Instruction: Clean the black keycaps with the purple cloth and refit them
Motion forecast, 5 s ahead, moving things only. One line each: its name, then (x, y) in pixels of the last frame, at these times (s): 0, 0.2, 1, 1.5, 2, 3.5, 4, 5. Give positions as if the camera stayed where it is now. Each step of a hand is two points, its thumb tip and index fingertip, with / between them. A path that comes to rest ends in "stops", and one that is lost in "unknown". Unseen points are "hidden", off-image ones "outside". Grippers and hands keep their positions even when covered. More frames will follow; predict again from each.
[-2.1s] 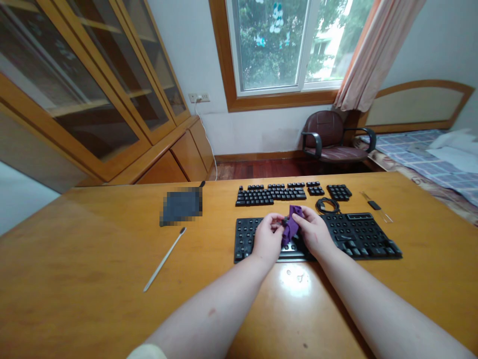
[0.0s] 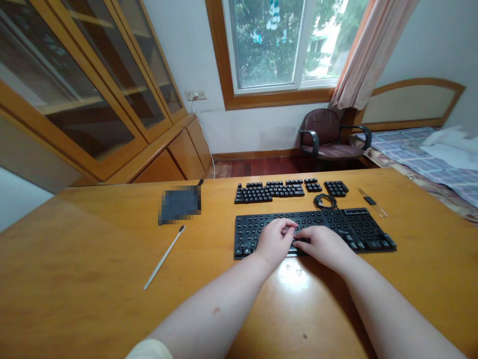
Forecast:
left hand: (292, 230)/(298, 228) (293, 231)/(299, 230) (290, 227)/(295, 224) (287, 223)/(291, 222) (287, 223)/(292, 222) (288, 224)/(293, 223) (284, 220)/(288, 219) (277, 217)/(281, 216)
right hand: (297, 242)/(293, 240) (296, 242)/(293, 241) (297, 242)/(293, 242) (297, 243)/(294, 241) (296, 241)/(293, 241) (295, 241)/(294, 244) (298, 226)/(293, 225) (275, 206)/(273, 204)

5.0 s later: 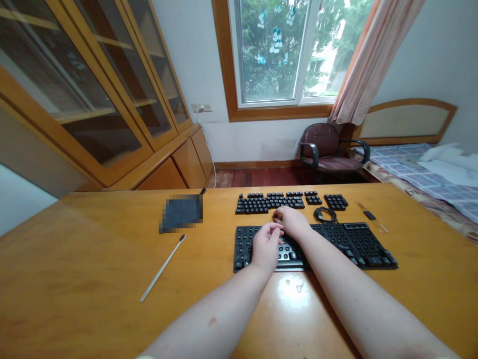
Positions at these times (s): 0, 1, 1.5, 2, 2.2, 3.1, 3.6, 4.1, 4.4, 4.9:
purple cloth: hidden (291, 227) (282, 230) (279, 229) (274, 225) (275, 226) (277, 230) (277, 232) (278, 231) (279, 228)
left hand: (278, 229)/(281, 228) (271, 224)/(273, 221) (273, 223)/(275, 222) (273, 224)/(272, 220) (272, 223)/(271, 220) (274, 224)/(271, 226) (273, 223)/(272, 226) (274, 223)/(271, 223) (275, 224)/(271, 222) (270, 223)/(270, 218)
right hand: (276, 218)/(274, 216) (286, 228)/(281, 222) (282, 223)/(278, 221) (283, 222)/(279, 219) (279, 227)/(276, 223) (276, 230)/(273, 224) (276, 229)/(273, 226) (277, 226)/(275, 227) (277, 226)/(274, 226) (280, 221)/(273, 219)

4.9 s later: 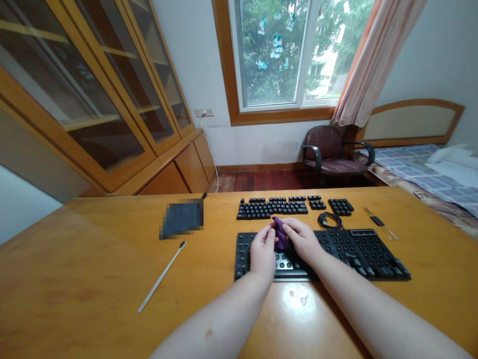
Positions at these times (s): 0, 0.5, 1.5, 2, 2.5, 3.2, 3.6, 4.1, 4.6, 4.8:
purple cloth: (282, 234) (280, 237) (281, 236) (281, 237) (286, 244) (288, 242) (293, 243) (303, 258) (301, 263) (302, 265)
black keycap: hidden hidden hidden hidden (274, 234) (275, 232) (281, 225) (292, 257) (290, 263) (290, 265)
left hand: (272, 230)/(272, 224) (275, 229)/(273, 230) (275, 228)/(273, 229) (276, 229)/(274, 230) (272, 229)/(271, 226) (272, 230)/(275, 226) (269, 229)/(274, 227) (270, 230)/(277, 228) stops
right hand: (283, 227)/(275, 225) (279, 237)/(275, 231) (280, 234)/(278, 229) (281, 231)/(280, 232) (288, 222)/(286, 230) (277, 234)/(276, 228) (285, 230)/(282, 223) (298, 262)/(290, 255) (297, 266)/(290, 263) (297, 266)/(289, 265)

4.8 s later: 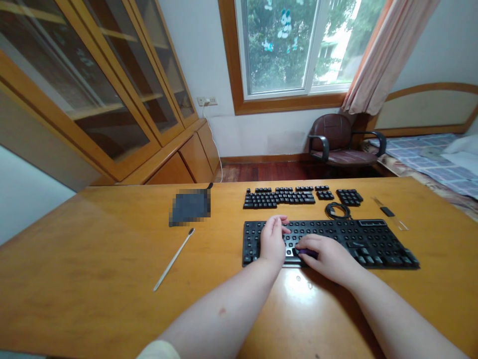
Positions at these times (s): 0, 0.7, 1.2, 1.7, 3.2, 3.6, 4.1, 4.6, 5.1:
purple cloth: (308, 252) (308, 252) (307, 252) hidden hidden hidden hidden (314, 211) (335, 223)
right hand: (303, 253)/(295, 252) (302, 253)/(295, 252) (301, 253)/(294, 251) (301, 254)/(296, 256) (281, 209)/(277, 205) (280, 207)/(276, 204) (279, 211)/(278, 212) (297, 209)/(298, 203) (320, 218)/(321, 216)

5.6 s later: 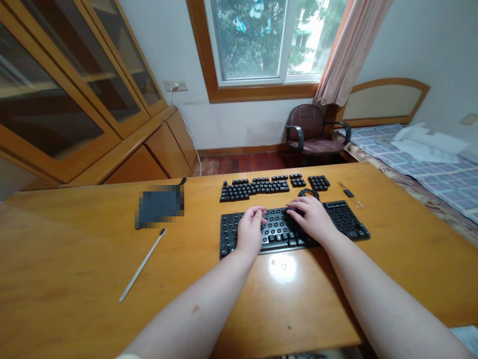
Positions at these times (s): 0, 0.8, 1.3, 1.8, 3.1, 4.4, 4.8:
black keycap: (278, 237) (278, 237) hidden hidden hidden hidden (278, 221)
wire keycap puller with black handle: (348, 193) (348, 193) (348, 193) hidden (289, 210) (293, 219) (298, 210)
left hand: (260, 211)/(265, 210) (260, 211)/(265, 210) (260, 211)/(265, 210) (260, 211)/(264, 210) (268, 221)/(273, 216) (272, 228)/(275, 216) (282, 230)/(280, 215)
right hand: (289, 212)/(286, 209) (280, 240)/(277, 237) (281, 239)/(278, 236) unknown

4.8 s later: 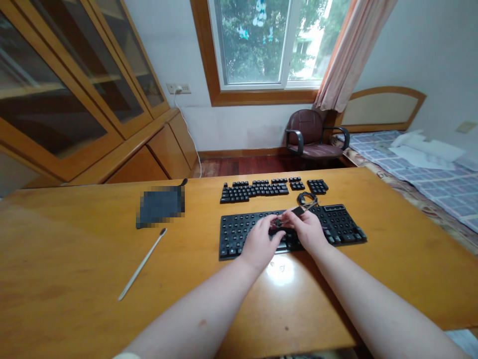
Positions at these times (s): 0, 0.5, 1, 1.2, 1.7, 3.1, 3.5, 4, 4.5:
black keycap: (277, 223) (271, 224) (269, 223) (269, 222) (266, 215) (275, 234) (276, 239) stops
wire keycap puller with black handle: (297, 212) (293, 221) (291, 217) (291, 214) (338, 189) (353, 211) stops
left hand: (280, 232)/(278, 217) (276, 226)/(277, 221) (275, 224)/(276, 219) (274, 223)/(277, 217) (269, 219)/(268, 212) (262, 219)/(259, 207) stops
right hand: (288, 212)/(284, 216) (280, 225)/(276, 225) (282, 221)/(276, 220) (282, 219)/(277, 219) (333, 193)/(328, 190) (281, 235)/(276, 230) (279, 241)/(275, 238) (278, 241)/(276, 240) (279, 232)/(282, 229)

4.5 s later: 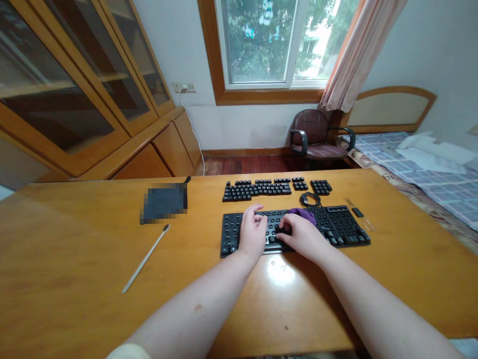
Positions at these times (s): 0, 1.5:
purple cloth: (304, 214) (291, 214)
right hand: (281, 232)/(284, 228) (288, 216)/(286, 213)

